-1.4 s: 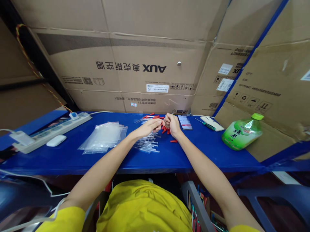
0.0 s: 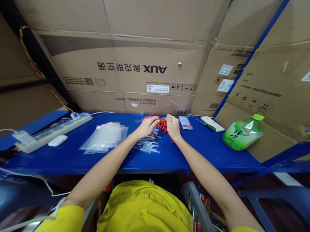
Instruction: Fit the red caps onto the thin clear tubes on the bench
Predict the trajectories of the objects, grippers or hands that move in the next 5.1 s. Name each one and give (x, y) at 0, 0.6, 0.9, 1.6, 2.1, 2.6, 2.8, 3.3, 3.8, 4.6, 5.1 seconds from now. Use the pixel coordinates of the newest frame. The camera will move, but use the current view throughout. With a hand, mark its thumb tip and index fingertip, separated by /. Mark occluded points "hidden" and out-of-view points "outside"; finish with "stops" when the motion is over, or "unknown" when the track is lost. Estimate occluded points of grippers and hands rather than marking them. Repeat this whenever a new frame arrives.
right hand: (166, 114)/(169, 124) (161, 116)/(164, 126) (160, 115)/(165, 125) (163, 114)/(167, 124) (161, 118)/(161, 126) (161, 115)/(164, 125) (160, 115)/(163, 125) (163, 114)/(167, 123) (161, 116)/(164, 126) (163, 115)/(164, 125) (160, 119)/(160, 128)

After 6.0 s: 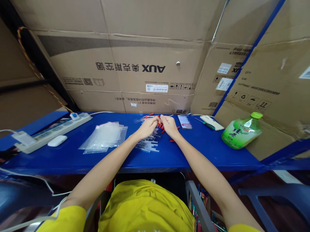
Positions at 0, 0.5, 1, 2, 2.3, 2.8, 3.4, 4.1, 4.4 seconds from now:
red cap: hidden hidden hidden (162, 120) (163, 120) (160, 119) (161, 119) (161, 120) (145, 112)
left hand: (158, 122)/(159, 125) (158, 122)/(160, 125) (158, 122)/(159, 125) (162, 123)/(161, 127) (161, 123)/(163, 127) (159, 122)/(159, 125) (156, 122)/(156, 125) (161, 120)/(161, 125) (148, 111)/(148, 110)
right hand: (161, 114)/(162, 125) (160, 116)/(160, 125) (161, 114)/(159, 125) (165, 111)/(170, 122) (166, 112)/(169, 124) (163, 115)/(164, 125) (160, 117)/(160, 125) (169, 111)/(171, 121) (163, 118)/(158, 115)

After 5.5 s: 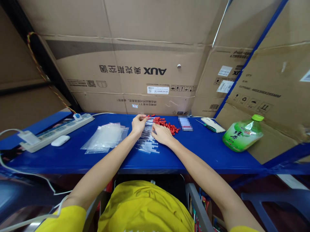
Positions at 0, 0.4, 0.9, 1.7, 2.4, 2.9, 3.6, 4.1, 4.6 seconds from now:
red cap: hidden hidden (174, 117) (170, 122) (162, 119) (162, 120) (162, 120) stops
left hand: (148, 118)/(146, 117) (155, 119)/(155, 122) (154, 126)/(158, 124) (156, 128)/(159, 126) (153, 114)/(151, 112) (159, 125)/(162, 126) (159, 125)/(161, 128) (159, 126)/(161, 128) (159, 126)/(164, 127)
right hand: (152, 132)/(153, 130) (157, 124)/(156, 119) (172, 117)/(172, 116) (168, 122)/(170, 123) (166, 113)/(163, 124) (163, 116)/(163, 127) (164, 115)/(163, 127) (162, 118)/(159, 127) (166, 115)/(166, 127)

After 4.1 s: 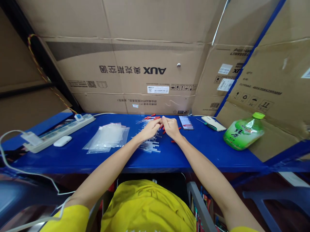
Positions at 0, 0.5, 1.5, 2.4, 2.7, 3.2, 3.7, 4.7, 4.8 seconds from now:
right hand: (163, 117)/(160, 127) (166, 114)/(166, 126) (162, 116)/(160, 126) (165, 115)/(167, 127) (162, 116)/(166, 126) (161, 117)/(163, 126) (161, 117)/(161, 126) (162, 119)/(165, 127) (162, 119)/(165, 127)

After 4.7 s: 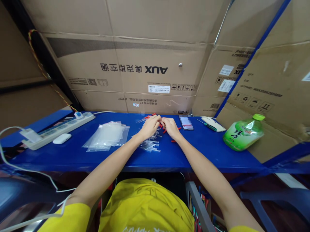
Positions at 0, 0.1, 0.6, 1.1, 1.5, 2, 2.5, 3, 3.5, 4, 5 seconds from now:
red cap: hidden hidden (162, 120) (163, 120) (164, 120) (163, 120) (152, 115) (142, 113) (147, 116) hidden hidden
thin clear tube: hidden hidden hidden hidden (160, 121) (160, 121) (153, 120) (147, 118) (143, 118) hidden hidden
left hand: (158, 122)/(160, 125) (157, 122)/(160, 125) (158, 123)/(160, 126) (158, 123)/(159, 126) (163, 121)/(162, 127) (164, 122)/(161, 129) (152, 115)/(152, 120) (146, 112)/(146, 112) (149, 117)/(147, 116) (156, 119)/(157, 121) (158, 126)/(161, 125)
right hand: (163, 118)/(165, 126) (163, 118)/(165, 126) (164, 119)/(167, 126) (162, 119)/(165, 126) (168, 111)/(172, 122) (168, 111)/(172, 122) (166, 115)/(165, 124) (153, 125)/(154, 123) (154, 129)/(150, 128) (159, 121)/(159, 120) (163, 123)/(164, 120)

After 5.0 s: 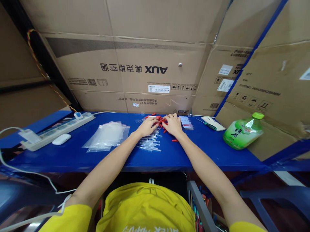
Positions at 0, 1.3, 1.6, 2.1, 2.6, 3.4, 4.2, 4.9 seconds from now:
thin clear tube: hidden (156, 116) (160, 116) (169, 116) (161, 120) (164, 115) hidden hidden
left hand: (159, 125)/(161, 124) (157, 122)/(160, 115) (157, 117)/(156, 117) (164, 121)/(161, 127) (165, 120)/(158, 130) (160, 117)/(152, 129) (164, 122)/(158, 132) (166, 122)/(158, 132)
right hand: (163, 122)/(164, 120) (158, 119)/(157, 114) (155, 119)/(157, 116) (166, 112)/(165, 123) (166, 115)/(168, 119) (183, 106)/(181, 104) (156, 123)/(155, 115) (162, 116)/(161, 120)

